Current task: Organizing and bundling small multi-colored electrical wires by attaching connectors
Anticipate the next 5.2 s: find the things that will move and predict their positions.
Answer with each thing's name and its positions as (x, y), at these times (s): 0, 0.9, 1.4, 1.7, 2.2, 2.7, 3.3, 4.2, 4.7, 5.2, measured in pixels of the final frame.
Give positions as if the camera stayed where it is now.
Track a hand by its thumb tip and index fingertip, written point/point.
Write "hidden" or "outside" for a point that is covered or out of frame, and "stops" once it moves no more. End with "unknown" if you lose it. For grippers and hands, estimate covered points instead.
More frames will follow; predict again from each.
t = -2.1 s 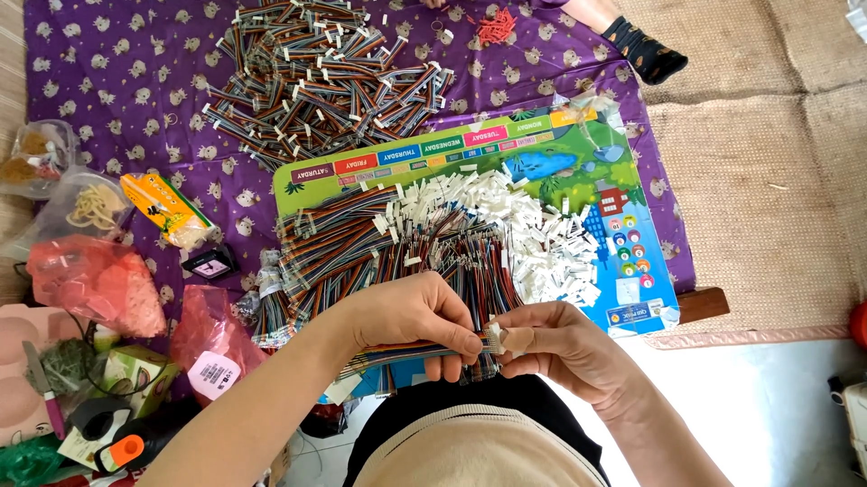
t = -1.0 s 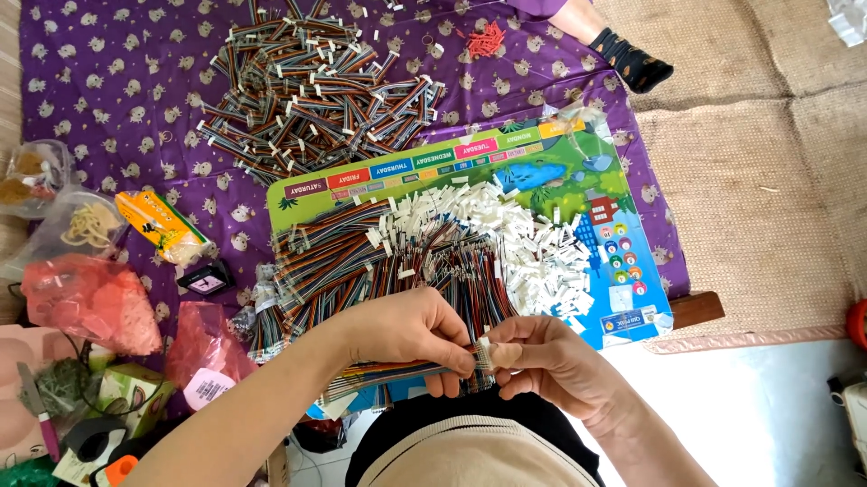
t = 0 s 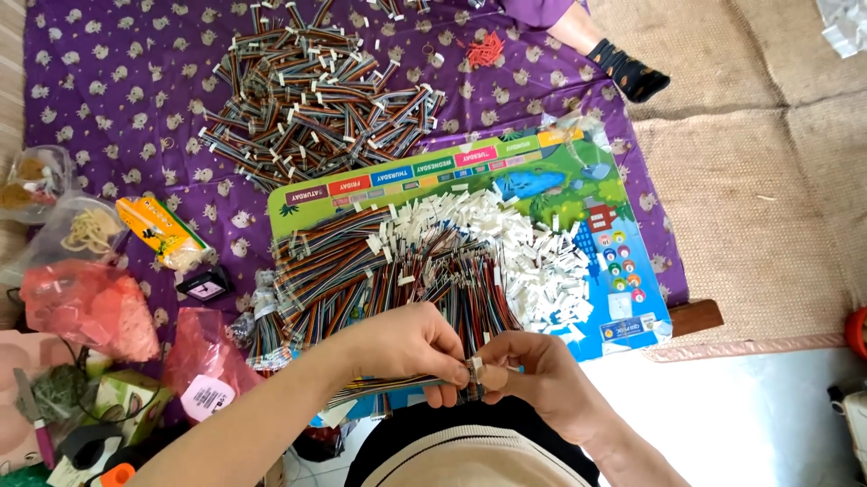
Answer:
multi-colored ribbon cable: (398, 384) (408, 374) (407, 372) (407, 368) (403, 363) (376, 307) hidden hidden hidden hidden
multi-colored ribbon cable: hidden hidden hidden hidden hidden hidden (416, 312) (417, 309) (420, 269) (420, 280)
small white connector: (475, 367) (483, 354) (482, 345) (482, 341) (470, 332) (428, 286) hidden hidden hidden hidden
handful of white connectors: hidden hidden hidden hidden hidden hidden (555, 262) (569, 262) (530, 294) (478, 366)
left hand: (467, 381)/(457, 393) (460, 347)/(447, 370) (471, 351)/(449, 377) (470, 345)/(459, 363) (466, 346)/(444, 361) (410, 305)/(409, 309) (386, 277)/(390, 265) (400, 347)/(386, 345) (408, 271)/(418, 252) (408, 302)/(414, 268)
right hand: (477, 372)/(477, 371) (484, 360)/(477, 352) (482, 350)/(485, 352) (478, 348)/(482, 347) (475, 338)/(476, 337) (523, 320)/(517, 306) (529, 277)/(549, 253) (592, 237)/(572, 247) (520, 275)/(513, 262) (451, 333)/(425, 334)

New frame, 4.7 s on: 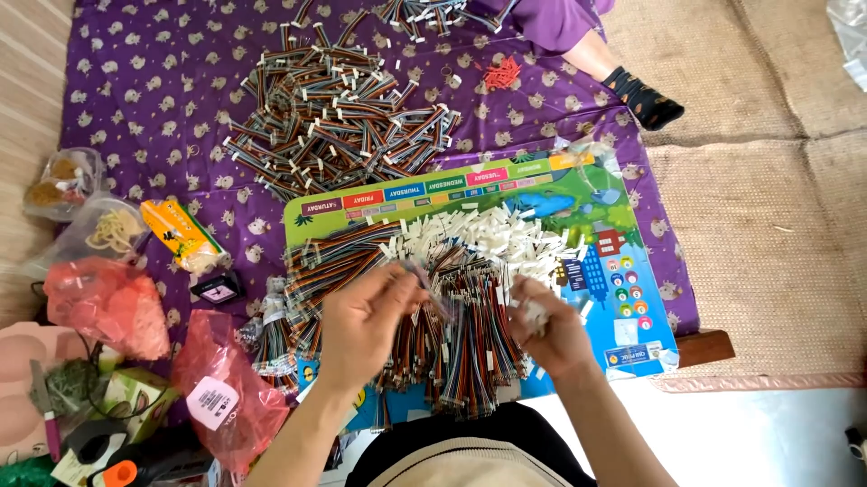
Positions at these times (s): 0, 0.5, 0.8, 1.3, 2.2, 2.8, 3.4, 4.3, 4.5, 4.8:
multi-colored ribbon cable: (424, 285) (423, 297) (459, 277) (451, 282) (449, 376) (445, 386) (447, 391) (434, 398) (430, 391) (419, 375)
handful of white connectors: (532, 315) (477, 384) (495, 373) (493, 390) (526, 351) (520, 357) (518, 367) (514, 362) (512, 363) (506, 347)
left hand: (412, 287)/(423, 269) (410, 317)/(418, 284) (436, 325)/(441, 282) (478, 328)/(488, 322) (484, 333)/(480, 351) (484, 349)/(480, 361) (483, 356)/(478, 363) (483, 358)/(478, 373) (481, 349)/(486, 358) (461, 341)/(467, 350)
right hand: (523, 296)/(518, 283) (451, 350)/(426, 349) (470, 337)/(471, 364) (461, 356)/(482, 386) (500, 314)/(478, 319) (494, 313)/(476, 322) (484, 325)/(473, 331) (471, 334)/(464, 345) (481, 328)/(475, 332) (504, 332)/(474, 309)

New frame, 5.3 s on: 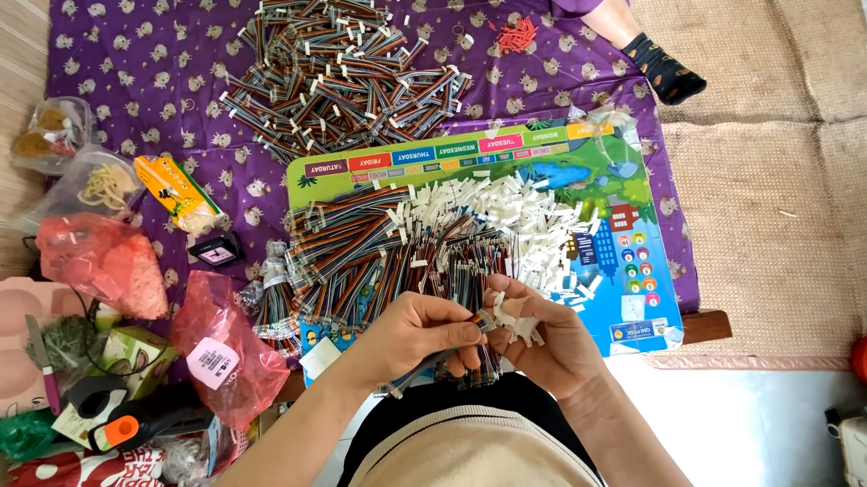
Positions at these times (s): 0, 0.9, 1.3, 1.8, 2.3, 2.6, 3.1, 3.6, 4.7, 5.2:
multi-colored ribbon cable: (436, 356) (412, 355) (410, 355) (408, 357) (403, 358) (399, 358) (399, 359) (400, 357) (351, 209) hidden
handful of white connectors: (519, 325) (520, 332) (528, 344) (540, 347) (534, 354) (531, 352) (515, 341) (514, 341) (536, 316) (551, 329)
small white connector: (497, 302) (487, 325) (479, 330) (490, 332) (486, 337) (481, 332) (475, 331) (473, 340) (403, 226) hidden
left hand: (480, 333)/(489, 344) (480, 340)/(485, 348) (477, 356)/(475, 367) (475, 357)/(471, 364) (468, 360)/(467, 366) (465, 354)/(464, 361) (465, 353)/(452, 366) (458, 352)/(448, 373) (398, 236)/(397, 237) (458, 370)/(462, 350)
right hand: (509, 310)/(489, 280) (484, 333)/(466, 303) (490, 345)/(478, 331) (506, 345)/(489, 326) (499, 349)/(484, 334) (491, 343)/(478, 334) (475, 341)/(479, 337) (474, 345)/(474, 345) (525, 281)/(508, 287) (537, 290)/(520, 293)

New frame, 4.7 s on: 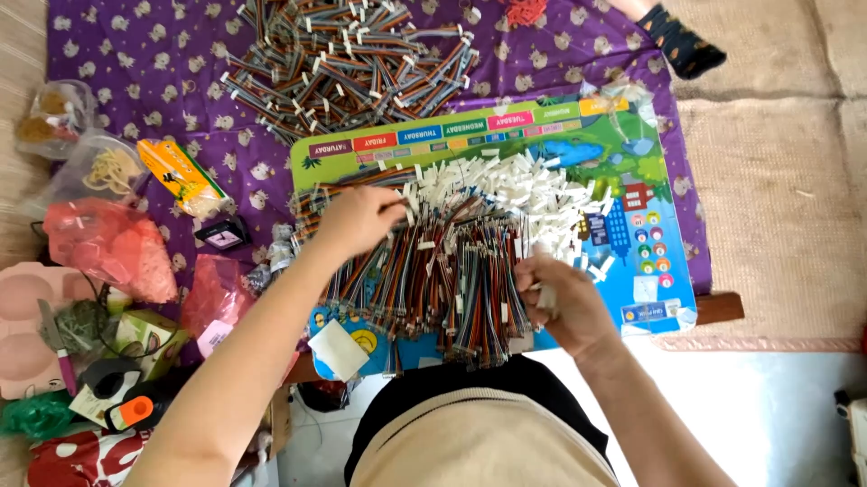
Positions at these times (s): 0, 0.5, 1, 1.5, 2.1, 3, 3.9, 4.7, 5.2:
multi-colored ribbon cable: hidden (469, 300) (492, 267) (501, 228) (471, 248) (466, 340) (463, 311) (431, 318) (438, 344)
handful of white connectors: (545, 296) (560, 310) (533, 341) (524, 347) (534, 331) (549, 306) (541, 296) (531, 293) (520, 315)
left hand: (403, 216)/(402, 218) (465, 351)/(469, 331) (456, 292)/(469, 281) (495, 301)/(509, 287) (486, 238)/(498, 254) (517, 296)/(511, 308) (502, 271)/(510, 282) (476, 275)/(487, 287) (485, 319)/(495, 327)
right hand: (533, 261)/(515, 268) (545, 270)/(528, 274) (501, 308)/(516, 337) (484, 306)/(487, 332) (486, 323)/(507, 357) (521, 258)/(507, 266) (516, 246)/(503, 257) (521, 279)/(502, 259) (490, 287)/(486, 295)

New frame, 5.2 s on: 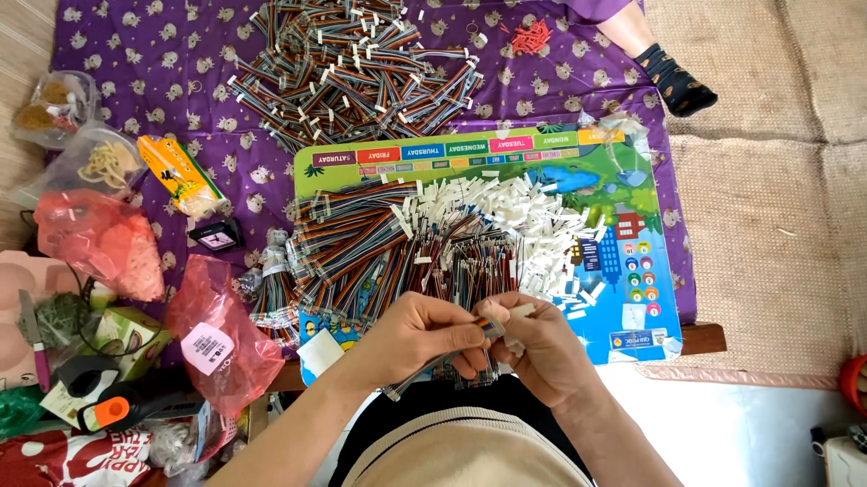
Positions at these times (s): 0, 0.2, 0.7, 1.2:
multi-colored ribbon cable: (436, 360) (433, 355) (417, 347) (410, 341)
handful of white connectors: (516, 335) (521, 348) (525, 356) (534, 353)
small white connector: (522, 311) (512, 316) (488, 330) (493, 325)
left hand: (484, 338)/(493, 346) (479, 334)/(488, 344) (480, 339)/(484, 350) (477, 341)/(468, 356)
right hand: (489, 306)/(483, 314) (495, 321)/(480, 312) (489, 338)/(481, 329) (505, 335)/(491, 320)

